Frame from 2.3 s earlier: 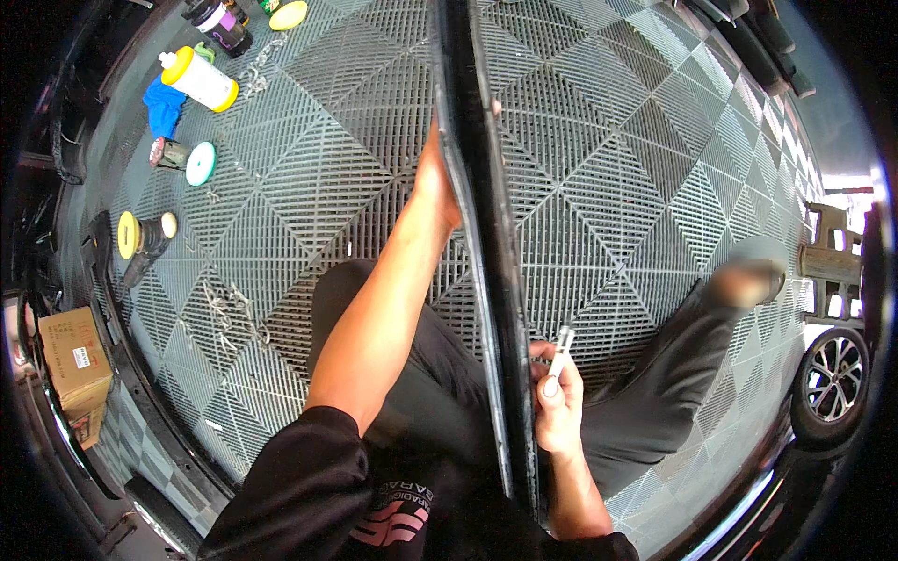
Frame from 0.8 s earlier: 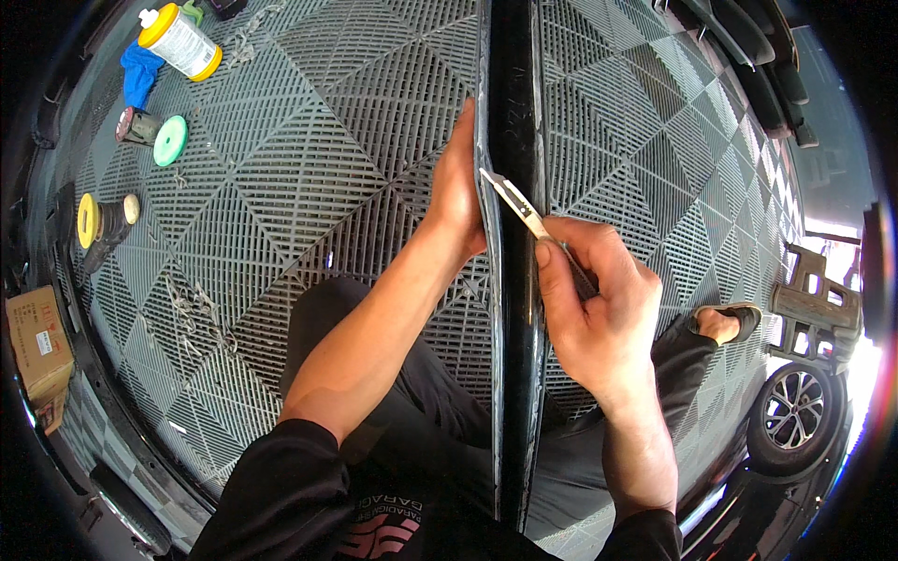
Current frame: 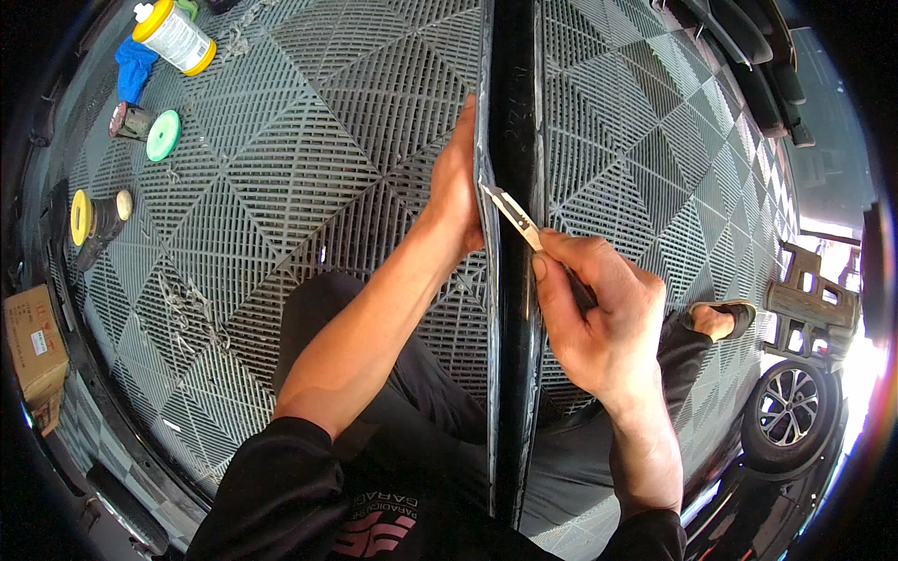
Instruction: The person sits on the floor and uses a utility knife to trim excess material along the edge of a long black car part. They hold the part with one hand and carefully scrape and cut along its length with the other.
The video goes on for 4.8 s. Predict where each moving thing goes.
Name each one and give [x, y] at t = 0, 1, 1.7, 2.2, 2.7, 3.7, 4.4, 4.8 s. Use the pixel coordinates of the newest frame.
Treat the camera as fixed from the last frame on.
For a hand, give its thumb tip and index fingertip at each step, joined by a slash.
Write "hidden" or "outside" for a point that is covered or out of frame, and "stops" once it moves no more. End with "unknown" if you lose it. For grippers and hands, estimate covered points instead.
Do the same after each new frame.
long black car trim panel: [514, 259] [511, 261] [518, 266] [519, 266] [519, 270] [515, 275] [512, 281] [510, 286]
utility knife: [529, 233] [530, 299] [554, 334] [541, 287] [536, 297] [528, 332] [521, 380] [517, 412]
left hand: [462, 97]/[527, 129] [463, 103]/[519, 123] [466, 103]/[523, 129] [478, 102]/[515, 119] [487, 110]/[526, 128] [468, 108]/[532, 136] stops
right hand: [548, 264]/[548, 243] [552, 331]/[552, 311] [571, 363]/[580, 344] [557, 321]/[563, 298] [555, 332]/[557, 307] [542, 367]/[548, 343] [530, 412]/[536, 390] [526, 437]/[529, 423]

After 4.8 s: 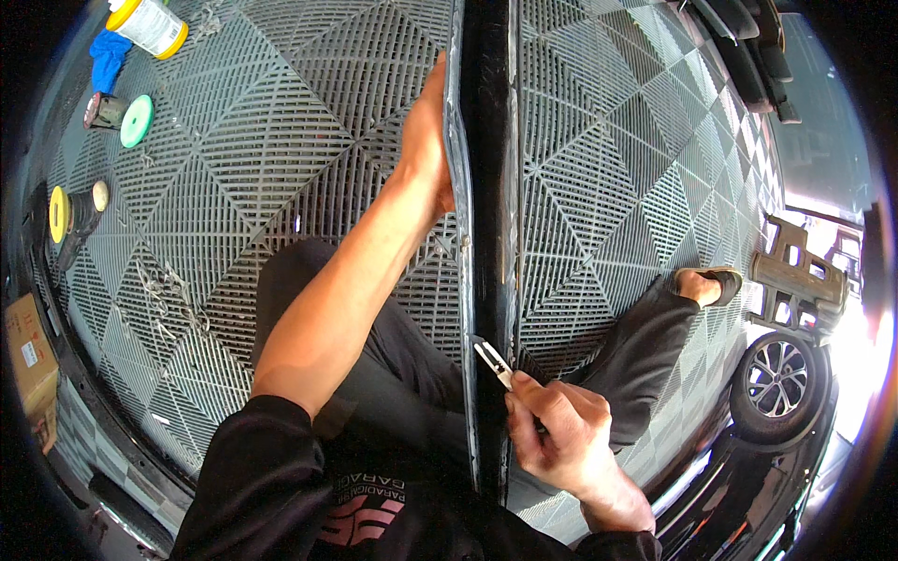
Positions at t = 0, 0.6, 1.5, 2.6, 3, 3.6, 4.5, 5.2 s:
long black car trim panel: [490, 241] [492, 248] [498, 240] [494, 251] [489, 255] [486, 286] [473, 270] [452, 263]
utility knife: [504, 374] [507, 409] [520, 287] [507, 392] [557, 453] [557, 345] [542, 346] [535, 340]
thin strip of trimmed film: hidden hidden [456, 244] hidden hidden hidden [410, 296] hidden
left hand: [437, 62]/[503, 98] [444, 60]/[506, 94] [453, 58]/[503, 80] [444, 62]/[502, 89] [454, 67]/[491, 101] [424, 115]/[460, 143] [275, 240]/[285, 206] [424, 243]/[411, 235]
right hand: [514, 401]/[517, 385] [519, 434]/[524, 419] [531, 315]/[541, 297] [516, 416]/[523, 400] [556, 475]/[571, 456] [486, 398]/[526, 369] [479, 382]/[501, 342] [465, 389]/[489, 339]

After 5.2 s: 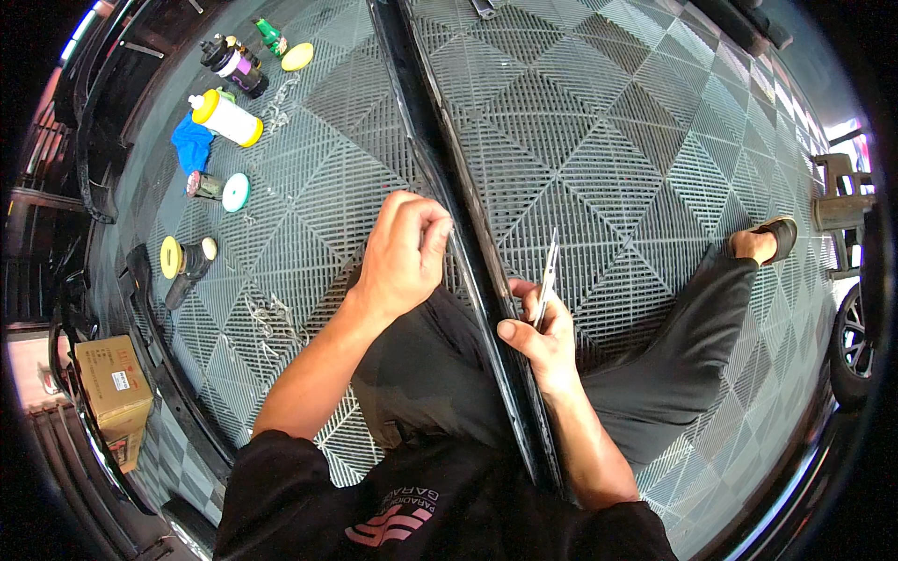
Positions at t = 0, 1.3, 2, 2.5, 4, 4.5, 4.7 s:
utility knife: [547, 283] [537, 279] [500, 264] [492, 266] [495, 284] stops
left hand: [441, 218]/[431, 214] [385, 127]/[444, 124] [394, 111]/[432, 99] [401, 110]/[413, 93] [393, 120]/[421, 116] [396, 108]/[409, 88] [397, 108]/[412, 94]
right hand: [494, 329]/[512, 290] [507, 320]/[525, 323] [514, 289]/[517, 257] [517, 294]/[514, 274] [511, 319]/[510, 287] [506, 315]/[502, 282] [515, 316]/[506, 296]

